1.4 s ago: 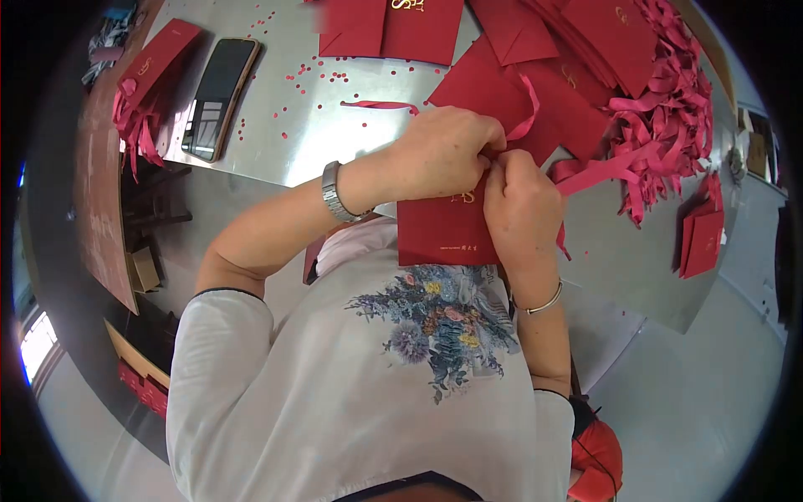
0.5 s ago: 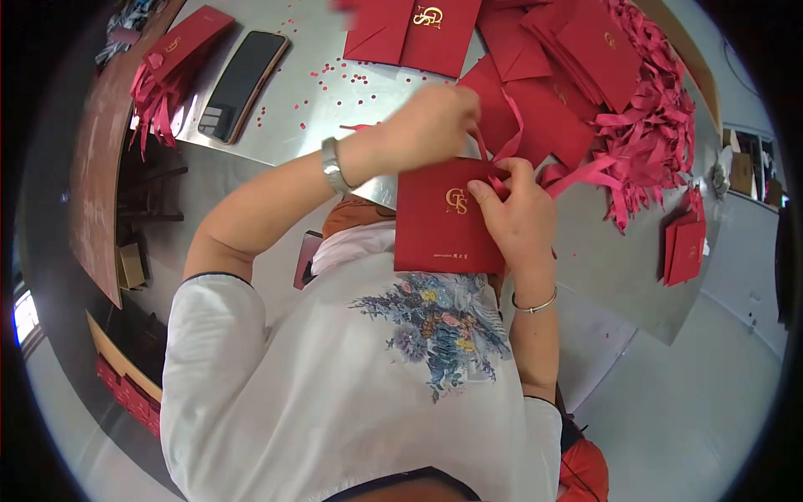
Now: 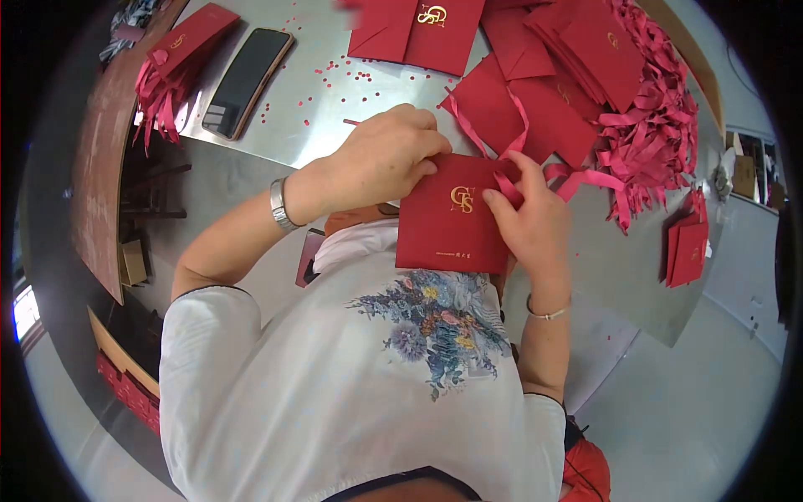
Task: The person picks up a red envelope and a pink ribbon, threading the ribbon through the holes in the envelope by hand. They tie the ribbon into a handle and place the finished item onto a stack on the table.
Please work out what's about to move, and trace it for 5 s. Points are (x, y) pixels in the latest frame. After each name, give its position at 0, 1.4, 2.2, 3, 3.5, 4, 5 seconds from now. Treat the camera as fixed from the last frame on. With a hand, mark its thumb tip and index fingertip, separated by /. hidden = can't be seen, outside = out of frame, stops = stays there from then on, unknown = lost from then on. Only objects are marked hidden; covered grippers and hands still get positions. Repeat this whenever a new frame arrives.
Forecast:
red paper bag with gold logo: (454, 213) (435, 218) (429, 219) (427, 214) (441, 216) (445, 216) (453, 221)
pink satin ribbon: (506, 186) (479, 181) (481, 180) (492, 181) (480, 172) (488, 183) (493, 183)
left hand: (431, 164)/(438, 153) (406, 173)/(409, 165) (405, 172)/(407, 167) (396, 170)/(396, 164) (403, 171)/(401, 166) (401, 171)/(399, 163) (414, 172)/(415, 161)
right hand: (491, 190)/(511, 159) (429, 191)/(433, 187) (427, 181)/(435, 183) (423, 186)/(426, 185) (419, 172)/(429, 178) (418, 176)/(427, 175) (427, 177)/(433, 173)

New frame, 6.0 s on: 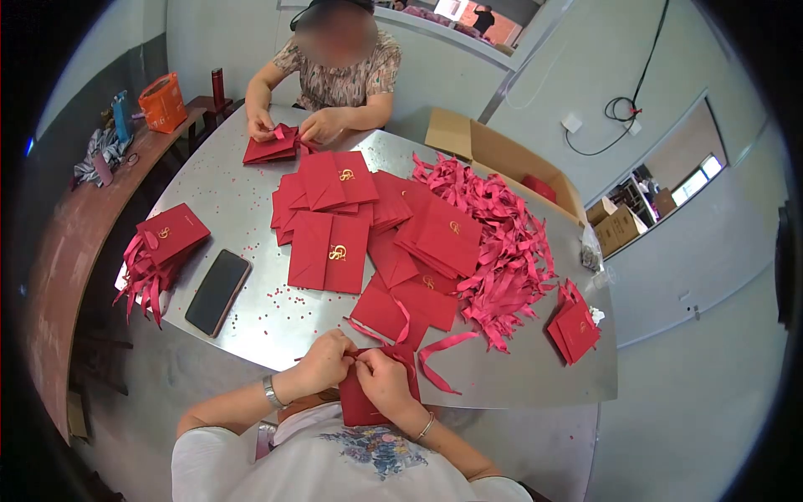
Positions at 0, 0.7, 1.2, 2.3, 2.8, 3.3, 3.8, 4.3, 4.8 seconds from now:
pink satin ribbon: (399, 356) (405, 361) (405, 363) (386, 339) (395, 351) (395, 350) (382, 336) (384, 346) (380, 352)

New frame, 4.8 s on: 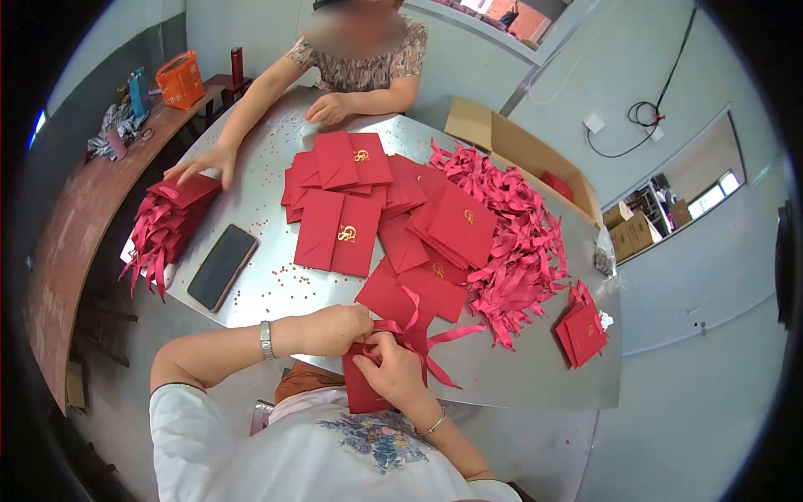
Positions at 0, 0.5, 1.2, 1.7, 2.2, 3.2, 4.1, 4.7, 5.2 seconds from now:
red paper bag with gold logo: (380, 375) (386, 366) (391, 367) (393, 365) (392, 365) (390, 372) (392, 377) (523, 360) (589, 331)
pink satin ribbon: (383, 339) (391, 350) (395, 339) (393, 341) (395, 339) (393, 341) (405, 350) (533, 337) (602, 319)
left hand: (356, 344)/(359, 340) (336, 302)/(336, 301) (377, 314)/(386, 307) (386, 286)/(392, 285) (355, 319)/(368, 314) (348, 317)/(357, 318) (392, 351)/(387, 342) (401, 323)/(417, 297) (397, 347)/(410, 331)
right hand: (358, 357)/(371, 343) (390, 374)/(401, 359) (389, 390)/(399, 380) (389, 390)/(399, 380) (389, 390)/(399, 380) (387, 392)/(399, 383) (386, 391)/(397, 384) (527, 377)/(534, 373) (576, 345)/(600, 352)

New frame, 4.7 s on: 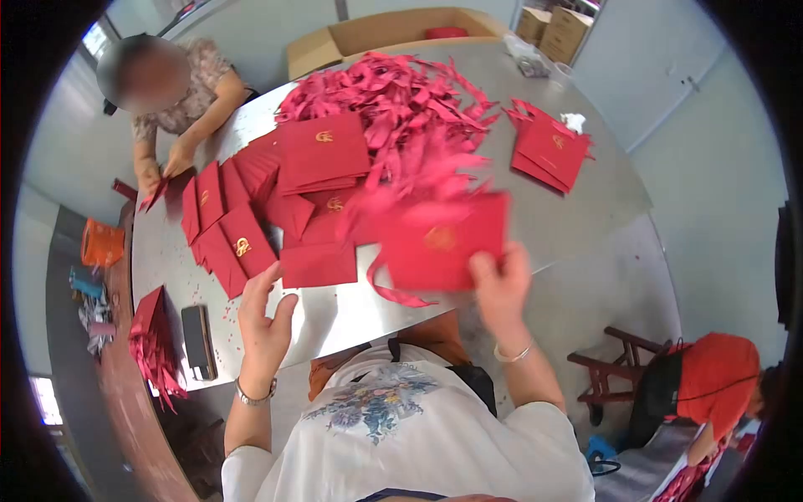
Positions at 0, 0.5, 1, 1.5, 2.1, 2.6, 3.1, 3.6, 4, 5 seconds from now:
red paper bag with gold logo: (445, 242) (551, 145) (534, 127) stops
pink satin ribbon: (433, 211) (558, 124) (545, 113) hidden hidden hidden hidden hidden hidden hidden
red paper bag with gold logo: (319, 264) (319, 264) (319, 264) (318, 259) (320, 297) (306, 315) (309, 316) (319, 320) (328, 317) (329, 341)
pink satin ribbon: (373, 272) (373, 272) (373, 272) (381, 277) (385, 274) (353, 271) (344, 266) (351, 282) (366, 284) (374, 277)
left hand: (290, 296)/(280, 266) (324, 311)/(321, 289) (344, 305)/(344, 287) (327, 301)/(313, 273) (321, 322)/(312, 299) (335, 319)/(336, 307) (329, 318)/(326, 319) (318, 289)/(307, 271) (324, 290)/(314, 279) (329, 311)/(327, 302)
right hand: (473, 255)/(482, 244) (549, 169)/(584, 160) (527, 160)/(543, 143) (401, 313)/(390, 302) (389, 305)/(381, 293) (339, 289)/(339, 270) (328, 320)/(310, 308) (334, 316)/(333, 310) (330, 316)/(330, 309) (332, 305)/(333, 302)

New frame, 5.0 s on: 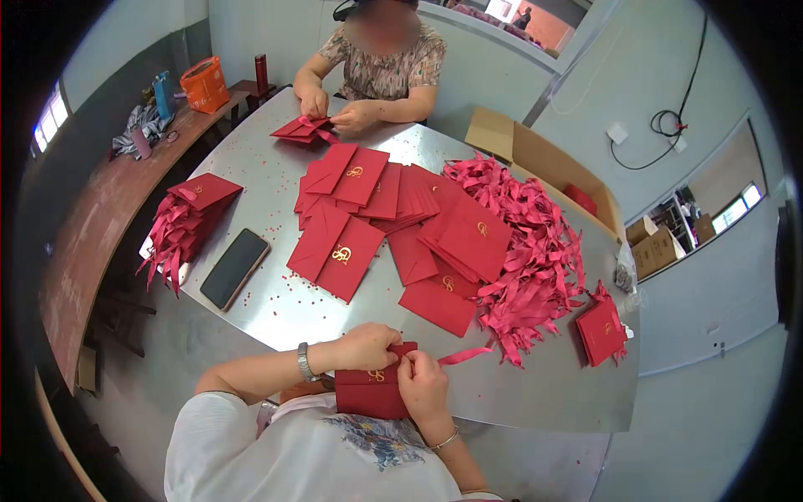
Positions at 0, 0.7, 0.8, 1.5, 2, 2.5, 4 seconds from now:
pink satin ribbon: (445, 361) (443, 364) (443, 364) (443, 366) (443, 366) (442, 366) (424, 362)
left hand: (394, 359)/(394, 349) (391, 360)/(395, 352) (391, 360)/(395, 352) (392, 359)/(395, 354) (390, 359)/(396, 352) (390, 359)/(395, 351) (376, 356)/(381, 349)
right hand: (405, 359)/(409, 357) (400, 362)/(404, 361) (400, 363)/(404, 361) (401, 366)/(407, 363) (402, 364)/(406, 362) (403, 364)/(407, 362) (384, 357)/(388, 360)

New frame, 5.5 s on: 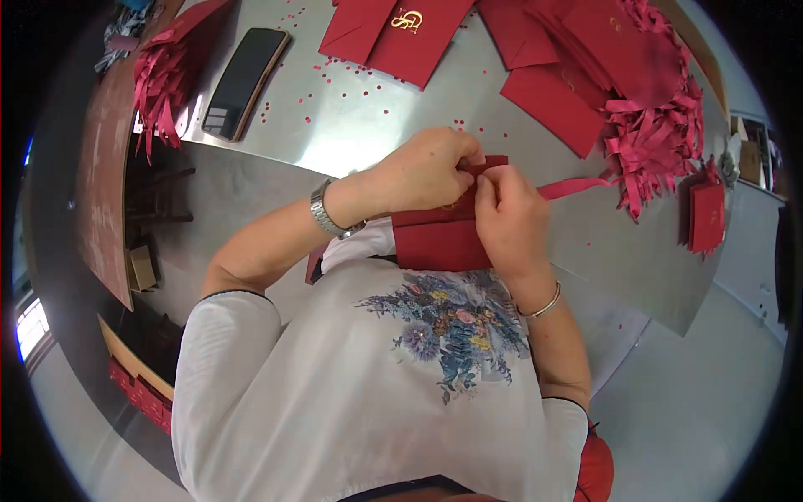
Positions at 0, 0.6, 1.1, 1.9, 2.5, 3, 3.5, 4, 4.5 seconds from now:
red paper bag with gold logo: (447, 217) (443, 218) (443, 219) (444, 224) (454, 232) (460, 227) (488, 180) (499, 177) (491, 173)
pink satin ribbon: (548, 191) (539, 193) (545, 192) (556, 196) (567, 202) (548, 220) (564, 193) (592, 203) (534, 150)
left hand: (466, 177)/(473, 170) (459, 182)/(463, 170) (458, 182)/(462, 171) (469, 181)/(476, 173) (471, 171)/(468, 172) (443, 177)/(455, 156) (451, 133)/(452, 127) (463, 134)/(473, 120) (457, 135)/(467, 118)
right hand: (484, 179)/(490, 182) (479, 196)/(480, 191) (486, 191)/(489, 185) (481, 187)/(489, 179) (480, 201)/(499, 182) (493, 204)/(508, 178) (587, 264)/(602, 225) (646, 318)/(651, 278) (487, 162)/(491, 154)

